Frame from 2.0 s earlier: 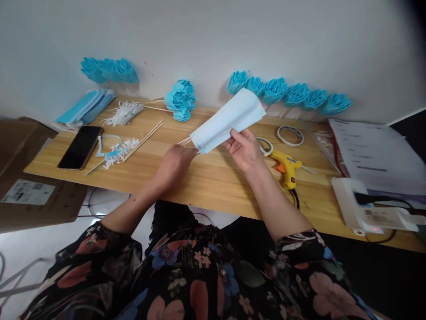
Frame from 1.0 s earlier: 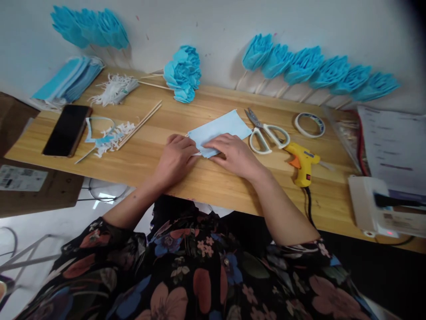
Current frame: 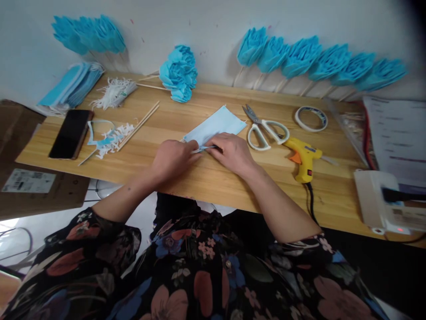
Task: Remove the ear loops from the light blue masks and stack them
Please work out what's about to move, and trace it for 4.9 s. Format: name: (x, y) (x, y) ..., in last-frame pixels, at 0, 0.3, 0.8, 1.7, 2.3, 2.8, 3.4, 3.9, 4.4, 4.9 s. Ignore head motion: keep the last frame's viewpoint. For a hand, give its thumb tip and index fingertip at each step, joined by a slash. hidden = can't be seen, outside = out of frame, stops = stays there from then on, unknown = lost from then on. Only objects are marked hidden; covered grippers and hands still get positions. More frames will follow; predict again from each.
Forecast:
white-handled scissors: (262, 129) (262, 129) (251, 113) (251, 166) (255, 175) (254, 173) (265, 167) (227, 170) (225, 165) (225, 163)
yellow glue gun: (304, 157) (304, 157) (304, 157) (304, 157) (309, 149) (315, 149) stops
left hand: (199, 152)/(192, 150) (195, 147)/(188, 153) (191, 147)/(185, 156) (191, 147)/(185, 157) (191, 147)/(185, 156) (192, 148)/(186, 158) (186, 139)/(192, 147) (187, 134)/(184, 147) (189, 138)/(191, 141) (191, 140)/(192, 139)
right hand: (208, 148)/(206, 151) (204, 147)/(203, 149) (241, 129)/(240, 124) (253, 173)/(253, 157) (305, 166)/(314, 153) (264, 181)/(262, 163) (260, 173)/(246, 157) (216, 173)/(217, 171) (211, 165)/(215, 168) (209, 163)/(216, 166)

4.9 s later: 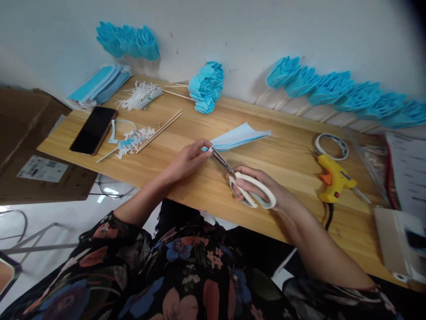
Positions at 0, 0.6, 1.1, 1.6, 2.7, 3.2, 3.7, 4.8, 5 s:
small stack of light blue masks: (238, 137) (240, 135) (244, 138) (255, 149) (255, 147) (256, 148) (256, 150) (233, 150) (224, 150)
white-handled scissors: (241, 180) (237, 174) (239, 172) (246, 162) (244, 160) (246, 159) (247, 158) (275, 145) (282, 145)
left hand: (212, 152)/(212, 151) (215, 151)/(211, 148) (218, 148)/(216, 156) (226, 140)/(220, 148) (227, 144)/(222, 154) (229, 147)/(224, 156) (223, 151)/(219, 159) (202, 148)/(206, 150) (200, 153)/(206, 152)
right hand: (232, 181)/(234, 183) (228, 178)/(223, 171) (231, 175)/(226, 168) (239, 161)/(236, 160) (241, 157)/(235, 159) (244, 153)/(236, 159) (250, 156)/(234, 158) (275, 145)/(275, 140) (239, 162)/(236, 145)

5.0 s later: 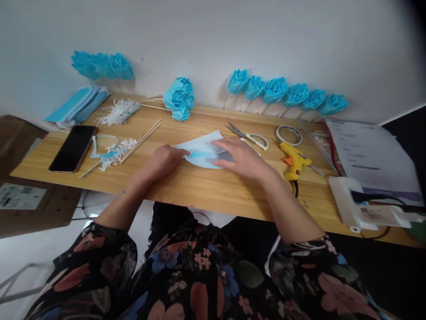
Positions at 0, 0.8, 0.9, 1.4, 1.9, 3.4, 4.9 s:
small stack of light blue masks: (202, 150) (202, 161) (203, 160) (205, 161) (212, 159) (220, 170) (216, 135)
few white ear loop strands: hidden (168, 128) (168, 126) (141, 130) hidden hidden (177, 155)
left hand: (182, 155)/(188, 154) (172, 123)/(181, 122) (171, 120)/(181, 120) (141, 127)/(153, 121) (184, 154)/(188, 141) (196, 161)/(186, 167) (197, 132)/(190, 138)
right hand: (216, 158)/(212, 144) (177, 159)/(165, 145) (177, 158)/(168, 150) (198, 152)/(209, 154) (202, 151)/(210, 153) (203, 157)/(213, 161) (247, 134)/(233, 131)

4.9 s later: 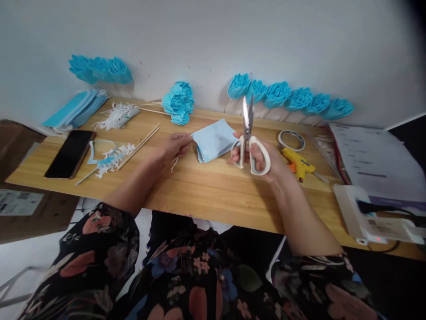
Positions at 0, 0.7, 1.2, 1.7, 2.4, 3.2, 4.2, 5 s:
small stack of light blue masks: (216, 140) (214, 138) (214, 139) (214, 139) (213, 143) (216, 141) (214, 136) (209, 126)
white-handled scissors: (250, 143) (222, 167) (223, 167) (225, 165) (224, 164) (222, 163) (248, 146) (268, 146)
few white ear loop strands: (176, 161) (177, 162) (177, 166) (179, 165) hidden hidden hidden (187, 166)
left hand: (196, 137)/(189, 143) (197, 139)/(191, 145) (202, 145)/(195, 149) (205, 147)/(205, 131) (209, 149)/(196, 159) (209, 148)/(203, 158) (203, 141)/(200, 149) (207, 142)/(206, 122)
right hand: (248, 142)/(234, 137) (214, 166)/(210, 170) (216, 167)/(210, 170) (220, 168)/(211, 168) (225, 168)/(212, 169) (225, 160)/(210, 169) (256, 142)/(229, 148) (226, 151)/(221, 141)

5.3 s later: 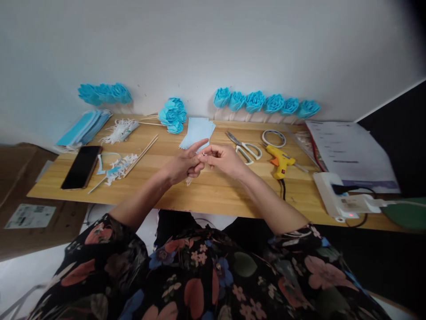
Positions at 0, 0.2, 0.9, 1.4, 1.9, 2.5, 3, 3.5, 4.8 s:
small stack of light blue masks: (198, 132) (198, 132) (201, 135) (201, 136) (202, 140) (209, 141) (213, 153) (210, 139) (212, 152)
few white ear loop strands: (193, 172) (192, 174) hidden hidden hidden (188, 149) hidden hidden (175, 167)
left hand: (209, 156)/(208, 140) (204, 158)/(208, 152) (184, 145)/(177, 153) (186, 149)/(188, 151) (186, 148)/(189, 149) (190, 147)/(192, 149) (188, 146)/(190, 143) (185, 140)/(187, 135) (207, 171)/(208, 161)
right hand: (197, 157)/(198, 158) (203, 160)/(204, 162) (209, 153)/(210, 157) (215, 147)/(211, 148) (215, 144)/(216, 143) (211, 140)/(211, 137) (221, 149)/(215, 140) (222, 139)/(221, 138) (234, 149)/(230, 150)

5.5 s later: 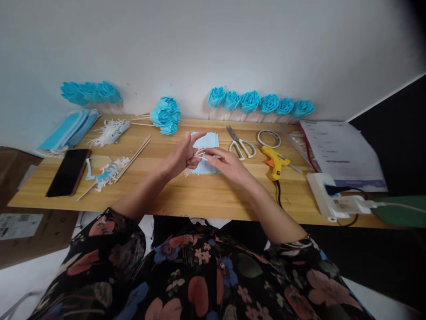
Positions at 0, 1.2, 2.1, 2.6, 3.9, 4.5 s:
few white ear loop strands: (198, 157) (209, 152) (223, 151) (227, 149) (226, 150) (221, 150)
large bundle of white ear loops: (110, 132) (110, 132) (111, 131) (85, 115) (199, 158) (197, 159)
left hand: (191, 129)/(207, 133) (212, 149)/(209, 131) (112, 136)/(106, 135) (84, 116)/(85, 121) (196, 156)/(191, 163) (197, 132)/(196, 141)
right hand: (206, 157)/(201, 152) (211, 146)/(207, 147) (224, 145)/(229, 150) (230, 140)/(233, 145) (229, 144)/(229, 148) (221, 145)/(220, 149)

